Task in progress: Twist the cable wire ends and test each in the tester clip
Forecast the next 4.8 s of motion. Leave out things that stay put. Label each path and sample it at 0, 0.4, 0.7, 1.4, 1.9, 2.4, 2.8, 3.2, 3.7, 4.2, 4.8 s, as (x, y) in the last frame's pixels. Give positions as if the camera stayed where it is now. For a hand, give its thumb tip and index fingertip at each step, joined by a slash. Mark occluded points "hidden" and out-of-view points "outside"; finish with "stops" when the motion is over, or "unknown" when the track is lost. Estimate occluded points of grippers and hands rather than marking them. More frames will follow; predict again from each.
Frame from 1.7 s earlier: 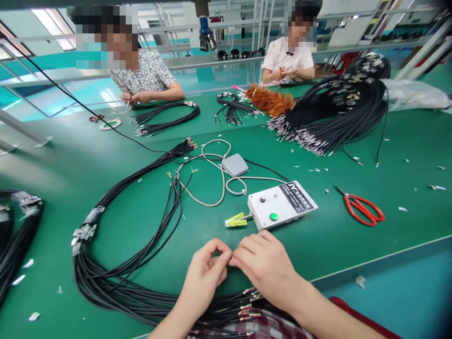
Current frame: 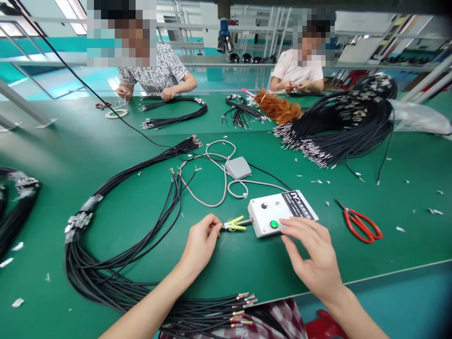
black cable with stripped wire ends: (219, 228) (211, 230) (154, 189) (155, 182) stops
black cable with stripped wire ends: hidden hidden hidden (222, 302) (226, 266) (222, 260) (222, 258) (221, 260) (219, 258) (216, 245) (219, 228)
left hand: (223, 225)/(223, 231) (215, 227)/(214, 234) (162, 186)/(159, 192) (213, 313)/(226, 319) (229, 269)/(227, 277) (228, 260)/(226, 269) (227, 258)/(224, 266) (230, 259)/(228, 257) (225, 247)/(219, 258) (221, 241)/(219, 251) (223, 223)/(219, 232)
right hand: (287, 234)/(281, 231) (283, 234)/(280, 237) (274, 263)/(265, 266) (265, 263)/(255, 264) (242, 257)/(238, 259) (230, 257)/(231, 257) (226, 253)/(226, 259) (223, 255)/(226, 264) (233, 258)/(232, 253) (238, 235)/(238, 230) (237, 223)/(241, 226)

